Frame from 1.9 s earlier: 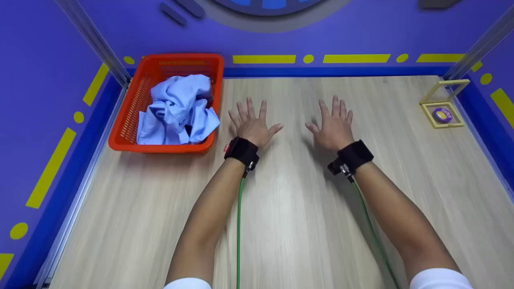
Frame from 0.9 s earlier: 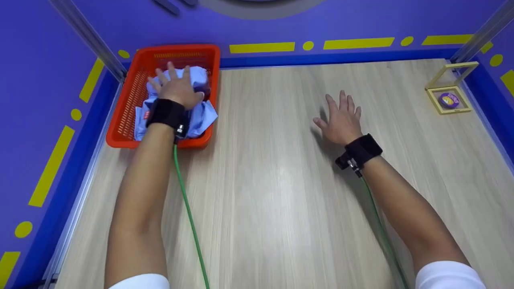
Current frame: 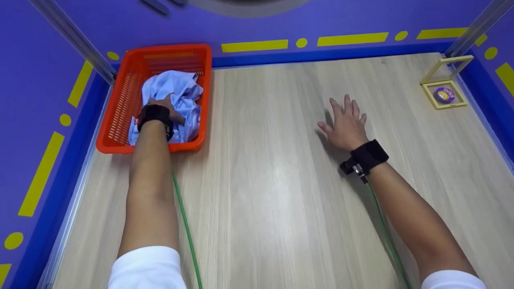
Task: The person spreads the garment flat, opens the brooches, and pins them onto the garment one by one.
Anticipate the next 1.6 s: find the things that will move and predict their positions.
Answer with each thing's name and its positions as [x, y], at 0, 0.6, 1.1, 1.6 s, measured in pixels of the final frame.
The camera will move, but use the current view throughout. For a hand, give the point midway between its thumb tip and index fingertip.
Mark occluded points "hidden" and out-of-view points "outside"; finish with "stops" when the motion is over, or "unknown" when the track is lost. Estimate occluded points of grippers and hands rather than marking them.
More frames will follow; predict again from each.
light blue short-sleeved shirt: [170, 106] [176, 110] [168, 88] [210, 54]
left hand: [183, 112] [177, 121] [160, 86] [193, 49]

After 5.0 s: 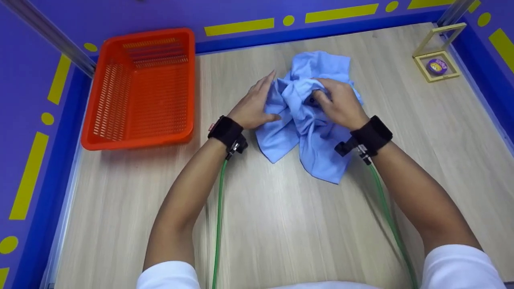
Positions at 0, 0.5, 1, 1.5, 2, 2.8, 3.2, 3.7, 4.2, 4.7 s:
light blue short-sleeved shirt: [309, 114] [311, 120] [308, 116] [313, 119] [318, 120] [325, 126] [323, 129] [314, 131] [313, 131] [304, 128]
left hand: [281, 98] [270, 106] [252, 88] [278, 87] [306, 82] [288, 105] [294, 121] [283, 119] [285, 112] [282, 135]
right hand: [314, 93] [339, 79] [359, 77] [362, 79] [301, 103] [337, 101] [343, 105] [346, 102] [339, 112] [325, 90]

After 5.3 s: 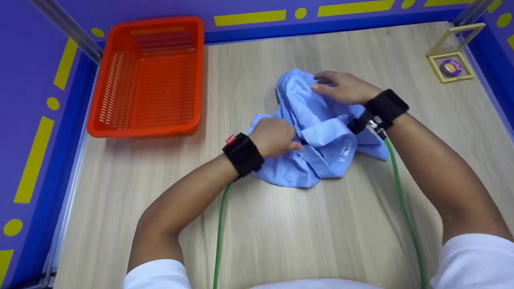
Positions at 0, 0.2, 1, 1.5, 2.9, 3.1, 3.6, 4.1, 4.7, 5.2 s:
light blue short-sleeved shirt: [311, 131] [308, 132] [308, 131] [310, 128] [319, 124] [322, 124] [322, 127] [319, 130] [314, 125] [311, 116]
left hand: [296, 146] [291, 109] [294, 107] [275, 116] [288, 101] [291, 85] [296, 92] [277, 112] [276, 94] [266, 80]
right hand: [316, 86] [336, 88] [319, 174] [341, 150] [352, 80] [347, 79] [343, 94] [350, 92] [348, 75] [347, 64]

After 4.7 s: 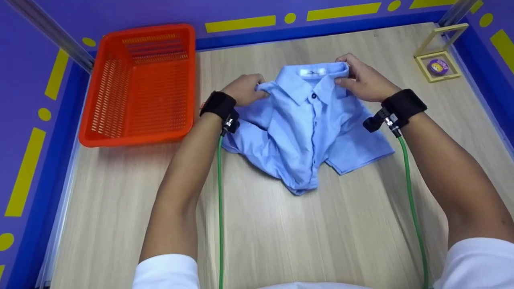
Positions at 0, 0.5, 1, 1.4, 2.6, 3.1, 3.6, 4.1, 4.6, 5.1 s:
light blue short-sleeved shirt: [307, 127] [304, 118] [301, 119] [297, 118] [292, 124] [291, 128] [290, 133] [291, 133] [299, 133] [297, 125]
left hand: [269, 98] [258, 84] [256, 90] [269, 134] [261, 186] [262, 196] [257, 175] [285, 113] [319, 95] [309, 93]
right hand: [338, 77] [337, 66] [335, 69] [290, 88] [290, 89] [290, 87] [292, 80] [333, 102] [341, 154] [365, 142]

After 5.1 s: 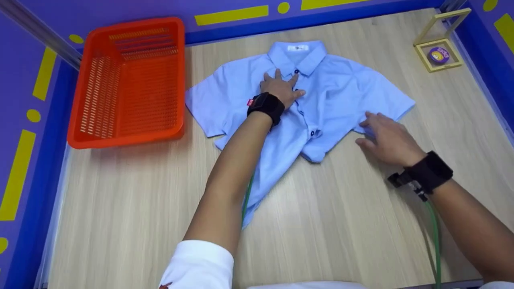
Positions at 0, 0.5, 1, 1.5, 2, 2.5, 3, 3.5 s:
light blue short-sleeved shirt: [292, 120] [296, 119] [296, 119] [296, 118] [297, 121] [298, 129] [300, 140] [301, 141]
right hand: [362, 136] [384, 114] [335, 150] [316, 154] [322, 172] [336, 196] [366, 205] [360, 197]

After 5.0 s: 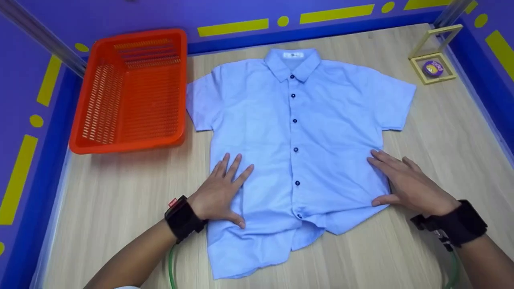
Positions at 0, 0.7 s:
left hand: [253, 198] [295, 178]
right hand: [373, 184] [367, 219]

